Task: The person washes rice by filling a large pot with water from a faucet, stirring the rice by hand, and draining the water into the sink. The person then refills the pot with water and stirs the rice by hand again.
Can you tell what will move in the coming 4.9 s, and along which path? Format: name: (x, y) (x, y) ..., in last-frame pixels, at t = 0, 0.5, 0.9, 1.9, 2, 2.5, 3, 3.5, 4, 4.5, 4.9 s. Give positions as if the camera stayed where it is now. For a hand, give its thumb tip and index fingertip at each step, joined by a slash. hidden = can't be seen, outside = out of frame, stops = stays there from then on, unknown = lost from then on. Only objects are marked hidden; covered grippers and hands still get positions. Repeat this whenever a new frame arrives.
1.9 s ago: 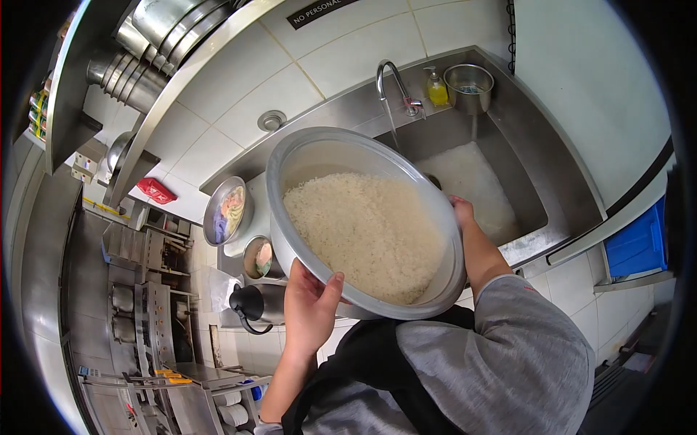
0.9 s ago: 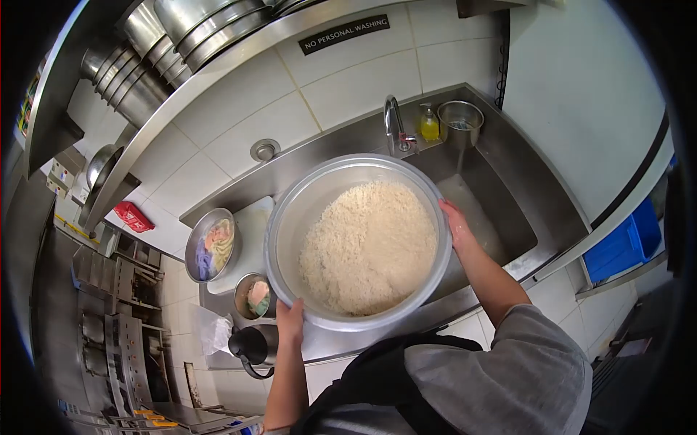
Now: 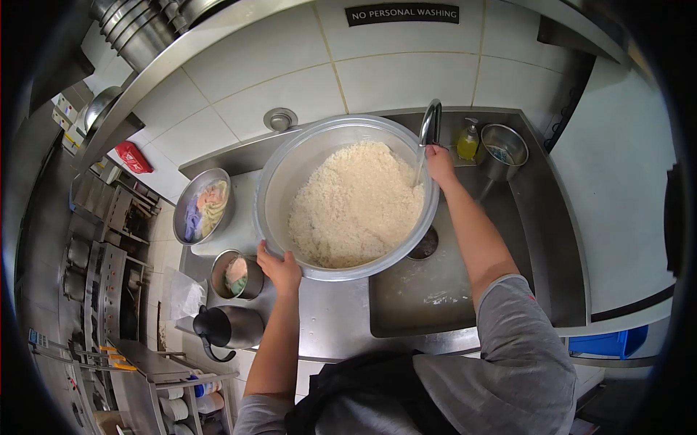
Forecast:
large metal rice pot: (347, 197) (347, 199) (353, 201) (340, 207) (340, 208) (340, 208) (332, 208) stops
left hand: (285, 254)/(260, 242) (282, 258)/(264, 239) (311, 257)/(296, 240) (328, 285)/(322, 270) (327, 283)/(322, 268) (327, 283)/(323, 267) (327, 282)/(322, 269) (321, 280)/(322, 266) stops
right hand: (426, 143)/(425, 148) (428, 150)/(425, 150) (409, 217)/(406, 211) (394, 225)/(401, 231) (394, 224)/(402, 231) (395, 223)/(402, 230) (368, 218)/(367, 215) (347, 196)/(345, 197) (348, 201)/(346, 201) (345, 199)/(344, 202) (327, 171)/(323, 175)

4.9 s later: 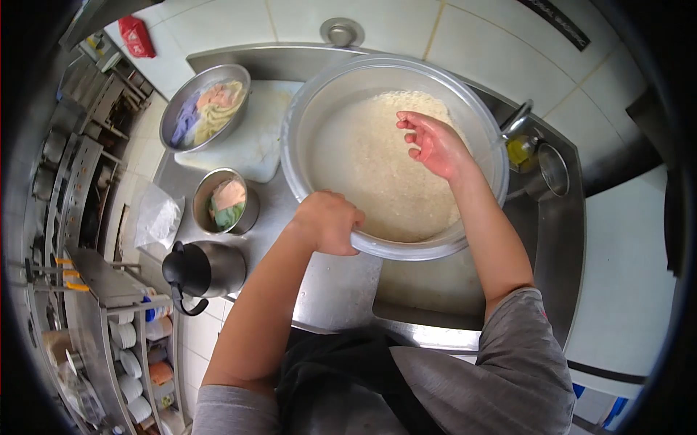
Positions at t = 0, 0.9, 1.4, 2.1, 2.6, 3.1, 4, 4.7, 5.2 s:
large metal rice pot: (394, 157) (406, 157) (407, 159) (418, 169) (418, 170) (415, 167) (399, 154) stops
right hand: (409, 117)/(399, 119) (476, 171)/(476, 172) (517, 178)/(516, 174) (533, 267)/(530, 256) (513, 279)/(518, 265) (539, 236)/(540, 225) (429, 136)/(447, 124) (354, 183)/(353, 162) (421, 168)/(426, 146)

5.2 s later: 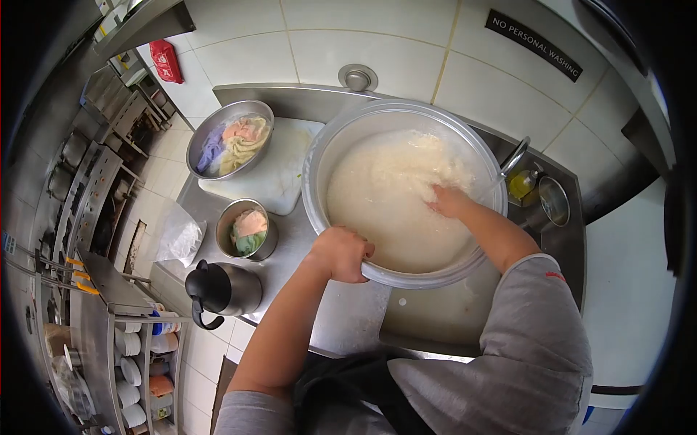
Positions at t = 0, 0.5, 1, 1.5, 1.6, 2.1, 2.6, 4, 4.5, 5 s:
right hand: (428, 206)/(433, 185) (454, 199)/(455, 191) (429, 245)/(425, 231) (391, 251)/(378, 234) (402, 248)/(383, 230) (364, 211)/(354, 196) (372, 175)/(376, 160) (390, 202)/(384, 181) (442, 207)/(438, 197) (395, 205)/(401, 186)

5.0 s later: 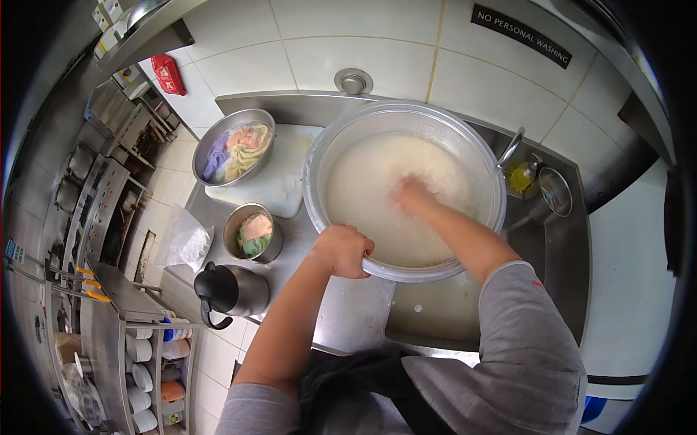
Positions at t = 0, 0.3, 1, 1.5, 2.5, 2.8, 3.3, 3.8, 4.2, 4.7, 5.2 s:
large metal rice pot: (404, 190) (402, 190) (400, 190) (402, 190) (404, 192) (404, 192) (406, 191) (406, 191) (406, 191) (403, 205) (384, 243)
left hand: (363, 270)/(362, 256) (363, 270)/(362, 255) (367, 270)/(362, 256) (364, 270)/(362, 257) (361, 269)/(362, 256) (361, 269)/(361, 256) (363, 269)/(366, 255) (364, 269)/(365, 255) (363, 270)/(364, 256) (346, 289)/(348, 275) (306, 321)/(311, 307)
right hand: (396, 203)/(401, 185) (411, 216)/(396, 196) (381, 177)/(376, 158) (417, 237)/(395, 224) (404, 179)/(422, 191) (375, 177)/(394, 186) (518, 158)/(515, 156) (498, 179)/(499, 184) (493, 215)/(503, 205) (476, 256)/(503, 242) (448, 315)/(477, 299)

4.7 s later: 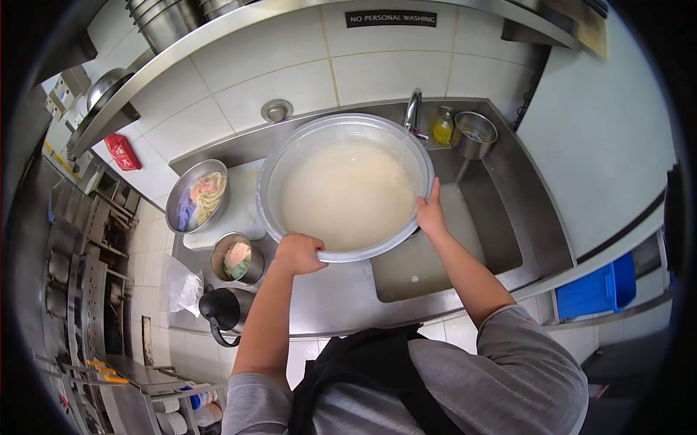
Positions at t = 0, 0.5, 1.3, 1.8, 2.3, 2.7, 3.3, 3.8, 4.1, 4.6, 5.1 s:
large metal rice pot: (346, 187) (342, 220) (332, 263) stops
left hand: (323, 263)/(321, 252) (301, 303)/(302, 291) (284, 347)/(288, 334) (313, 327)/(310, 307) (309, 247)/(300, 236) (389, 252)/(380, 233) (316, 268)/(303, 251) (308, 300)/(312, 270) (309, 321)/(305, 309) (330, 314)/(334, 301) (310, 294)/(322, 284)
right hand: (419, 198)/(438, 178) (416, 250)/(433, 226) (394, 316)/(394, 309) (355, 326)/(344, 317) (326, 229)/(325, 223) (326, 256)/(314, 246) (358, 246)/(354, 225) (388, 265)/(374, 256) (400, 301)/(402, 291) (354, 304)/(346, 293) (360, 303)/(351, 296)

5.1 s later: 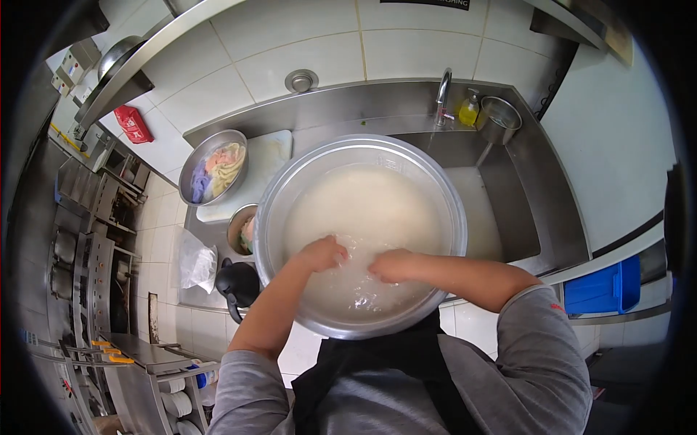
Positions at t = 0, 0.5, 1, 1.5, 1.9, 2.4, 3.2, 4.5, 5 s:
left hand: (334, 271)/(346, 260) (338, 216)/(333, 199) (353, 263)/(335, 246) (329, 304)/(322, 272) (356, 315)/(351, 307) (299, 276)/(295, 268) (288, 266)/(291, 259) stops
right hand: (386, 281)/(376, 274) (359, 216)/(351, 201) (383, 239)/(382, 211) (429, 278)/(424, 258) (372, 320)/(381, 312) (328, 266)/(350, 256) (305, 267)/(312, 252) (365, 184)/(389, 201) (289, 185)/(322, 195)

